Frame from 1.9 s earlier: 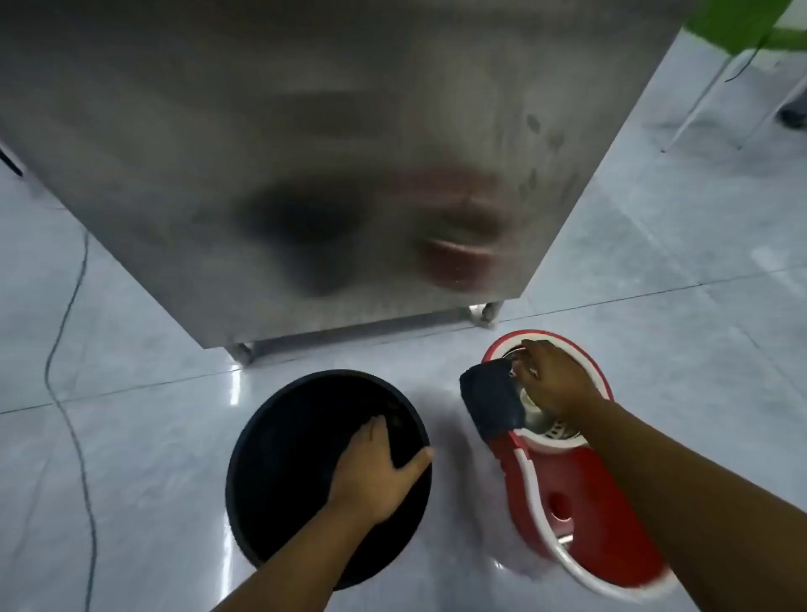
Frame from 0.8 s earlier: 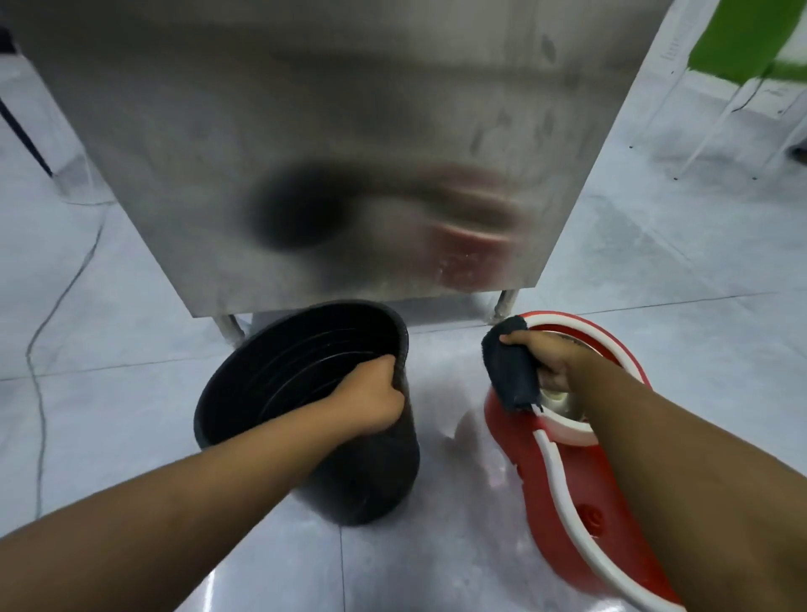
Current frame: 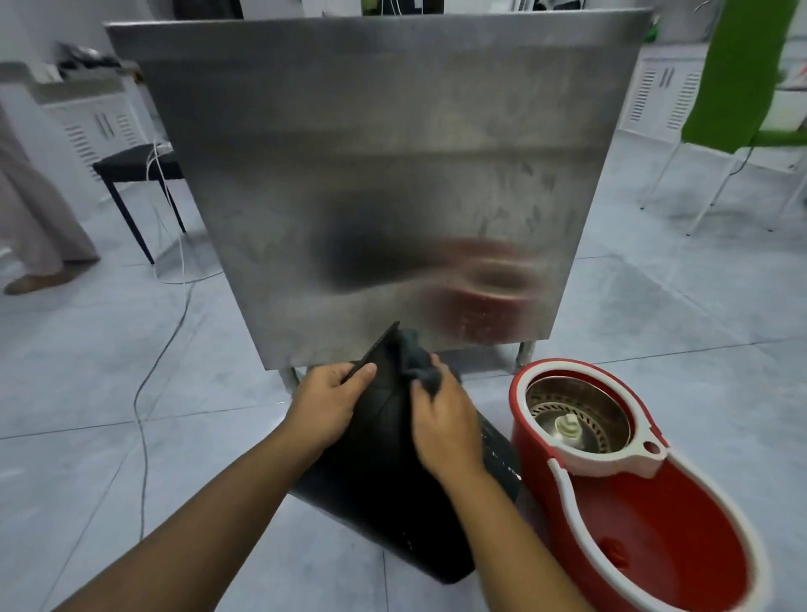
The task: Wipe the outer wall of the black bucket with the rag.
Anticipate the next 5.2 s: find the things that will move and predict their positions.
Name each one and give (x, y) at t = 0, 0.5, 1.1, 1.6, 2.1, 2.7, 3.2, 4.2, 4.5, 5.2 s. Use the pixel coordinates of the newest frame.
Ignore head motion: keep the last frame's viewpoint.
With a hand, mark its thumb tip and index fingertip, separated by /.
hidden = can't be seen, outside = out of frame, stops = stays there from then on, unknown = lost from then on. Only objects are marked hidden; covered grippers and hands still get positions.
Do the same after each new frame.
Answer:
black plastic bucket: (393, 467) (408, 429) (405, 427) (420, 432) (413, 408) (420, 413) (417, 389) (408, 385) (414, 399) (401, 413)
dark grey rag: (416, 361) (406, 372) (457, 359) (428, 356) (520, 420) (420, 428) (466, 423) (469, 412) (473, 367) (504, 446)
left hand: (372, 359)/(376, 391) (378, 360)/(382, 386) (373, 356)/(375, 383) (379, 361)/(389, 381) (410, 380)/(419, 373) (373, 353)/(383, 389) (368, 347)/(377, 376) (357, 341)/(369, 378) (367, 350)/(378, 381) (350, 353)/(367, 362)
right hand: (431, 386)/(434, 373) (400, 392)/(420, 343) (449, 375)/(458, 349) (427, 374)/(447, 338) (508, 427)/(523, 411) (379, 457)/(399, 410) (409, 442)/(452, 396) (419, 436)/(447, 385) (458, 382)/(474, 349) (460, 450)/(501, 427)

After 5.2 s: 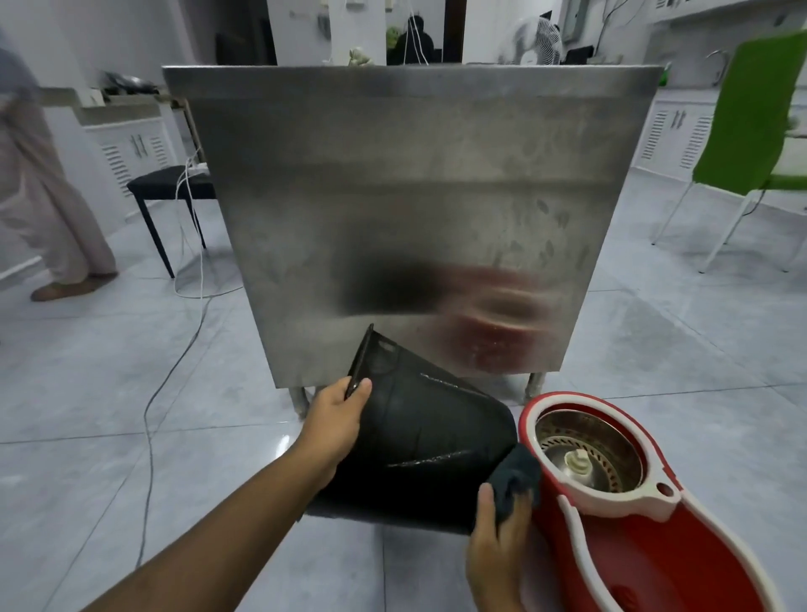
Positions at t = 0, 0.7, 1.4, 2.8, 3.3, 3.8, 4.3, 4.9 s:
black plastic bucket: (414, 439) (443, 415) (445, 411) (419, 431) (447, 424) (447, 402) (437, 411) (454, 422)
dark grey rag: (514, 478) (438, 461) (446, 402) (490, 438) (518, 457) (541, 474) (469, 446) (438, 430)
left hand: (367, 376)/(382, 386) (377, 369)/(402, 378) (408, 392)/(423, 399) (423, 406)/(412, 436) (423, 414)/(419, 405) (391, 382)/(396, 379) (373, 362)/(389, 374) (400, 382)/(417, 395)
right hand: (470, 480)/(512, 459) (388, 493)/(423, 433) (422, 422)/(449, 367) (459, 443)/(485, 410) unknown

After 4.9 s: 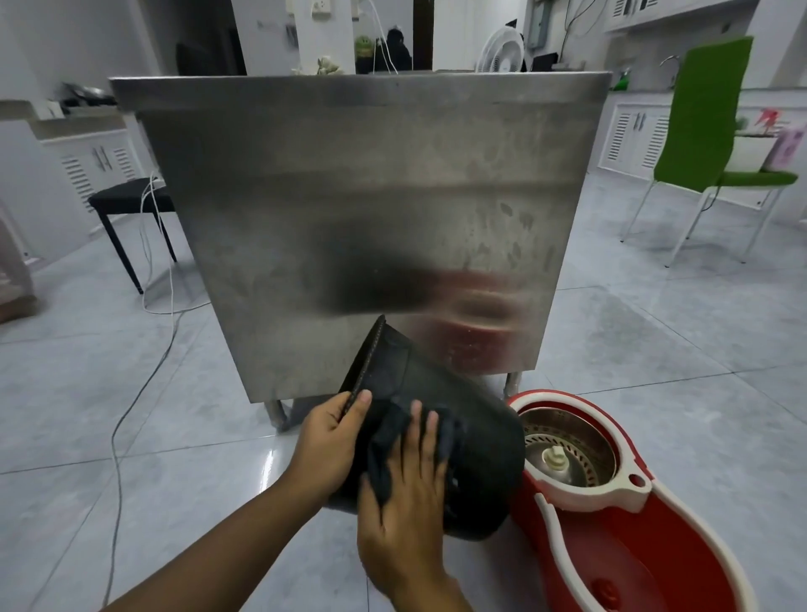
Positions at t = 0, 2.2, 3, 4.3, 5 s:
black plastic bucket: (422, 429) (423, 413) (424, 399) (428, 430) (423, 470)
dark grey rag: (403, 439) (525, 473) (513, 404) (443, 436) (449, 419)
left hand: (366, 392)/(384, 404) (387, 400)/(398, 392) (377, 372)/(389, 396) (385, 390)/(392, 418) (406, 412)/(402, 447)
right hand: (360, 466)/(405, 405) (537, 457)/(527, 449) (487, 422)/(516, 383) (410, 455)/(451, 400) (422, 442)/(447, 390)

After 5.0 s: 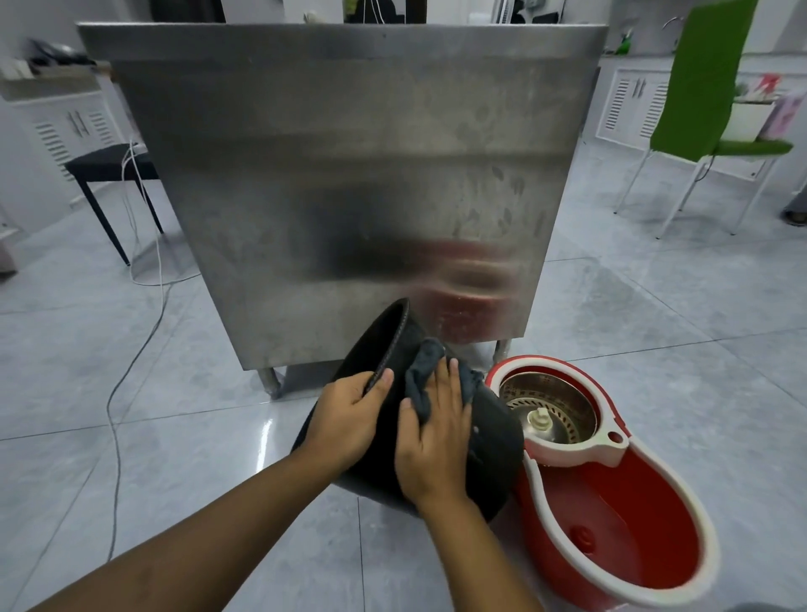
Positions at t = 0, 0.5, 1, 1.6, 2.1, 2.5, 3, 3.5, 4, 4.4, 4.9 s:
black plastic bucket: (410, 423) (419, 381) (406, 453) (413, 430) (407, 415) (416, 406) (429, 412) (400, 421) (379, 442) (398, 390) (409, 401)
dark grey rag: (435, 375) (474, 425) (506, 465) (425, 401) (492, 397) (479, 389) (500, 370) (468, 368) (493, 437) (504, 422) (425, 372)
left hand: (393, 367)/(390, 402) (416, 406)/(401, 420) (388, 392)/(394, 398) (397, 371)/(401, 389) (408, 324)/(396, 347) (419, 309)/(410, 330) (411, 319)/(402, 343) (375, 336)/(375, 362) (364, 351)/(377, 364) (367, 333)/(371, 355) (370, 344)/(387, 362)

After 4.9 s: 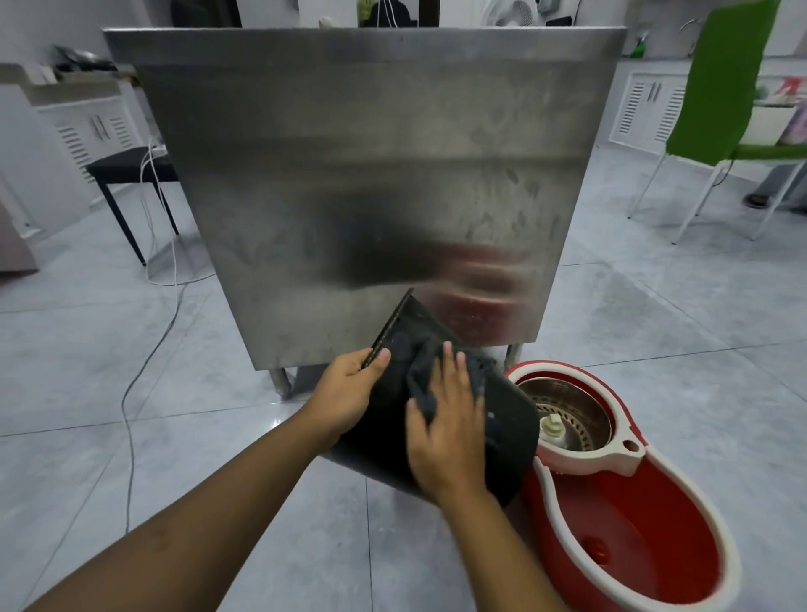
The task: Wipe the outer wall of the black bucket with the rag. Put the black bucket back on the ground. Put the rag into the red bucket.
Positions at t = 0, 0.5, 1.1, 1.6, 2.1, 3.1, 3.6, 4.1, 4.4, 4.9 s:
black plastic bucket: (422, 404) (428, 407) (418, 408) (430, 383) (417, 383) (358, 444) (368, 436) stops
dark grey rag: (439, 375) (435, 373) (530, 412) (440, 381) (438, 387) (453, 467) (471, 454) (479, 451) (475, 441) (508, 369)
left hand: (385, 346)/(401, 364) (395, 353)/(403, 379) (394, 329)/(410, 352) (406, 376)/(423, 380) (403, 372)/(419, 377) (416, 493)/(425, 479) (412, 495)/(421, 469) (427, 502)/(427, 477) (449, 391)/(436, 386) (492, 338)/(481, 338)
right hand: (429, 389)/(455, 344) (408, 391)/(439, 338) (535, 414)/(530, 406) (418, 398)/(445, 345) (404, 407)/(441, 358) (473, 427)/(447, 437) (489, 420)/(491, 428) (490, 409)/(497, 419) (474, 393)/(478, 394) (519, 356)/(515, 355)

